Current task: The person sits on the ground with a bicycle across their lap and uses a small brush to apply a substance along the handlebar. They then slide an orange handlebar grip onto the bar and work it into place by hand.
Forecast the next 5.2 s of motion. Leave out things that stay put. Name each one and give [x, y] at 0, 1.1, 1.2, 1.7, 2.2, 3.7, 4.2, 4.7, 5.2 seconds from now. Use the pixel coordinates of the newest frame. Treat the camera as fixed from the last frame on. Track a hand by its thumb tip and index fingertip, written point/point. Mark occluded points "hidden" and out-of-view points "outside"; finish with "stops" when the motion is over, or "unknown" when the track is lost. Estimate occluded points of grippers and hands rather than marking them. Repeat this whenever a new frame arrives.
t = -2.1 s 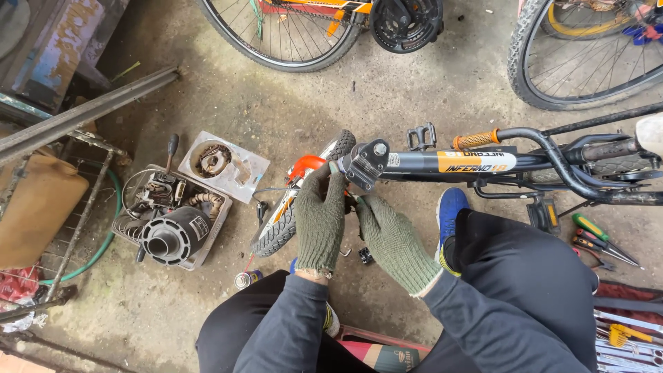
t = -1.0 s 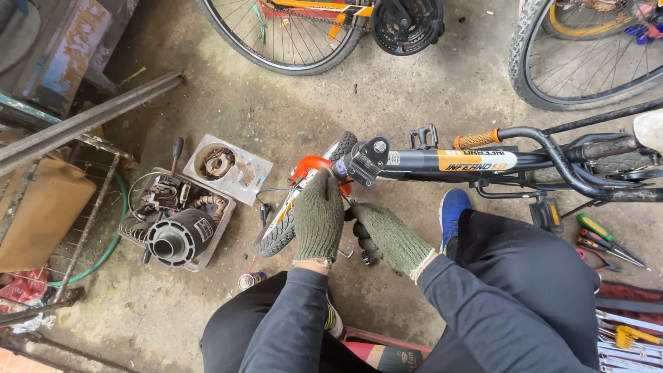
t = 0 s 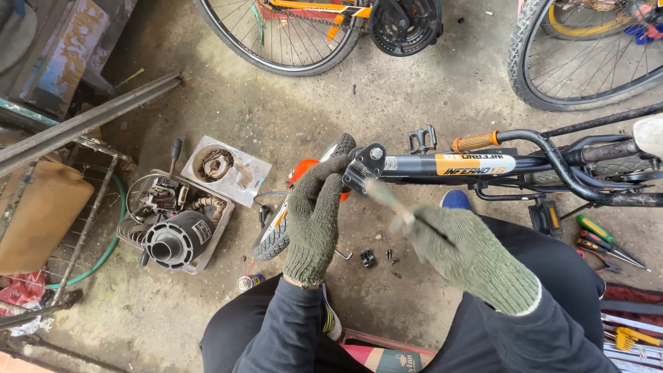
green and white toothbrush: [399, 209] [390, 178] [388, 179] [397, 175] [379, 193] [419, 178] [456, 164] [468, 159] [393, 198]
left hand: [334, 174]/[344, 156] [354, 170]/[356, 150] [353, 167]/[355, 147] [371, 185]/[347, 151] [358, 177]/[342, 133] [368, 179]/[347, 139] [384, 181]/[350, 131] [380, 180]/[352, 123] [372, 190]/[359, 131]
right hand: [404, 230]/[396, 218] [391, 208]/[401, 201] [392, 207]/[399, 191] [397, 204]/[399, 203] [388, 221]/[385, 208] [419, 206]/[414, 202] [433, 200]/[433, 188] [439, 198]/[434, 190] [405, 219]/[406, 212]

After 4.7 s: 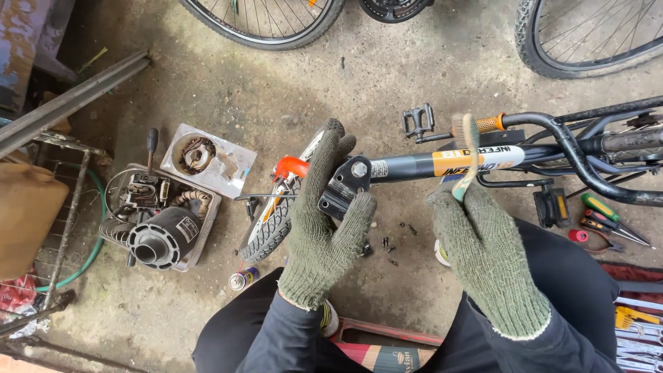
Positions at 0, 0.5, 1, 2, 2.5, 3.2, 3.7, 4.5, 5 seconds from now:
green and white toothbrush: [472, 166] [386, 210] [401, 216] [385, 169] [387, 164] [412, 176] [414, 197] [388, 202] [367, 211]
left hand: [368, 204]/[334, 135] [361, 210]/[342, 143] [349, 210]/[344, 146] [355, 188]/[346, 141] [354, 186]/[342, 139] [360, 192]/[336, 142] [394, 225]/[351, 186] [362, 223]/[351, 202] [365, 219]/[346, 157]
right hand: [439, 211]/[432, 199] [400, 236]/[402, 226] [418, 243]/[426, 243] [392, 205]/[396, 184] [400, 199]/[401, 181] [426, 204]/[427, 191] [415, 220]/[416, 224] [395, 237]/[399, 223] [376, 244]/[384, 235]

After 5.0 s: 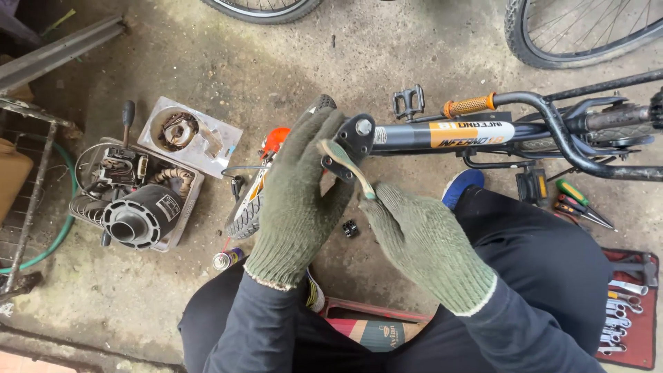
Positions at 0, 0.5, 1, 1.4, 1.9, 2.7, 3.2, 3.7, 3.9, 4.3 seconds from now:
green and white toothbrush: [360, 178] [375, 187] [390, 172] [438, 140] [621, 149] outside outside outside outside [588, 232]
black handlebar with orange grips: [592, 150] [592, 150] [592, 150] [592, 150] [592, 150] outside outside [621, 274] [623, 285] [557, 260]
small black Inferno bicycle with orange fork: [471, 135] [470, 138] [467, 134] [466, 128] [457, 121] stops
left hand: [359, 184]/[343, 117] [346, 175]/[344, 114] [343, 160]/[343, 110] [355, 134]/[341, 97] [465, 207]/[436, 145] [465, 216]/[477, 175] [473, 189]/[456, 144] [362, 223]/[386, 199] [350, 264]/[370, 225] [236, 314]/[271, 261]
right hand: [369, 210]/[376, 201] [382, 213]/[385, 211] [396, 198]/[402, 190] [433, 174]/[444, 179] [584, 169]/[578, 167] outside outside [621, 276]/[618, 273] [617, 267]/[620, 251] [564, 225]/[530, 213]

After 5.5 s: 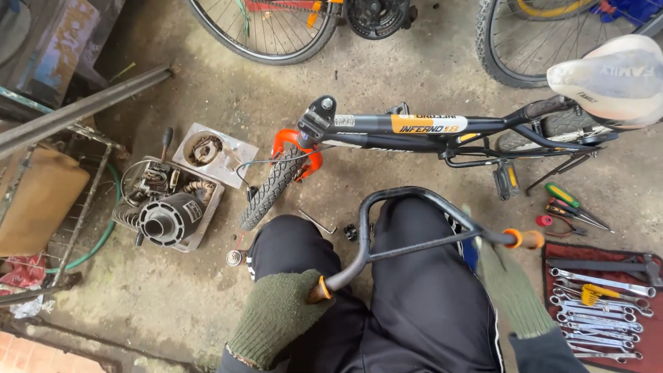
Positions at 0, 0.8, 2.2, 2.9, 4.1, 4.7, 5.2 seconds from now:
green and white toothbrush: hidden [369, 273] [377, 267] [369, 263] [360, 265] [330, 275] [328, 282]
black handlebar with orange grips: [416, 220] [411, 209] [397, 203] [389, 208] [380, 206] [351, 214] [348, 234]
left hand: [325, 302]/[318, 294] [314, 289]/[307, 277] [312, 295]/[301, 283] [299, 301]/[290, 289] [288, 295]/[281, 277] [298, 296]/[282, 288] [303, 306]/[288, 295]
right hand: [482, 252]/[476, 264] [382, 292]/[382, 281] [397, 279]/[393, 265] [383, 284]/[387, 277] [383, 279]/[389, 274] [347, 290]/[354, 289] [347, 295]/[353, 287]

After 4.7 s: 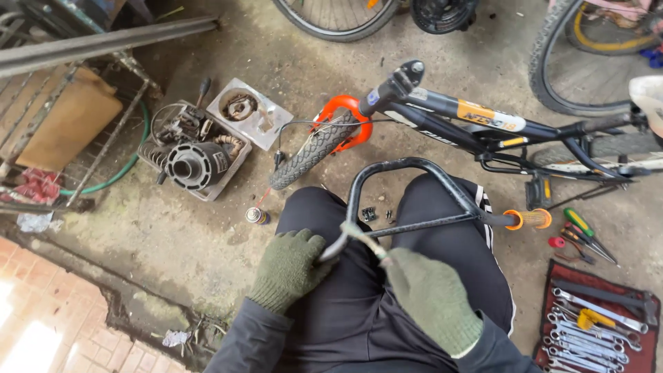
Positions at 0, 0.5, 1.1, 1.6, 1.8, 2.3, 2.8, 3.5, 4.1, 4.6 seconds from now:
green and white toothbrush: [373, 246] [363, 254] [381, 244] [395, 242] [404, 222] [426, 216] [471, 207] [489, 257] [492, 254] [497, 248]
black handlebar with orange grips: [406, 194] [403, 211] [416, 212] [414, 201] [415, 204] [410, 212] [415, 221] [459, 230] [450, 229] [446, 228]
left hand: [332, 260]/[318, 248] [337, 270]/[324, 256] [375, 259]/[351, 260] [363, 260]/[347, 254] [363, 262]/[346, 257] [368, 268]/[349, 262] [368, 271]/[359, 253] [449, 245]/[445, 219] [430, 246]/[431, 220] [425, 244]/[427, 216]
right hand: [388, 263]/[393, 265] [380, 270]/[386, 265] [403, 258]/[410, 259] [415, 257]/[420, 251] [419, 242]/[424, 234] [438, 239]/[444, 236] [478, 237]/[479, 239] [497, 280]/[487, 292] [503, 281]/[504, 286] [506, 269]/[508, 285]

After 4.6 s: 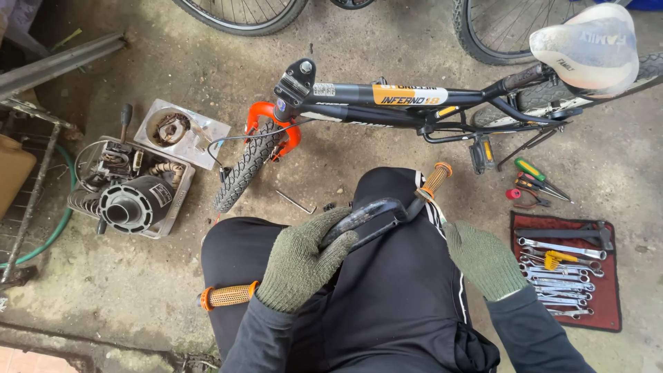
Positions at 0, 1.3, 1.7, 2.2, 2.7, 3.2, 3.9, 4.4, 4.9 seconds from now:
green and white toothbrush: [438, 211] [440, 207] [434, 210] [421, 220] [416, 217] [418, 219] [409, 216] [369, 234] [376, 231]
left hand: [348, 241]/[346, 211] [350, 228]/[345, 206] [351, 230]/[346, 208] [352, 237]/[348, 210] [354, 242]/[351, 212] [349, 236]/[348, 208] [346, 239]/[344, 213] [323, 231]/[342, 210] [325, 224]/[342, 210]
right hand: [449, 231]/[456, 244] [448, 221]/[453, 236] [443, 237]/[453, 246] [434, 251]/[427, 260] [427, 250]/[421, 267] [428, 254]/[422, 267] [415, 256]/[412, 260] [383, 256]/[393, 267] [386, 253]/[397, 261]

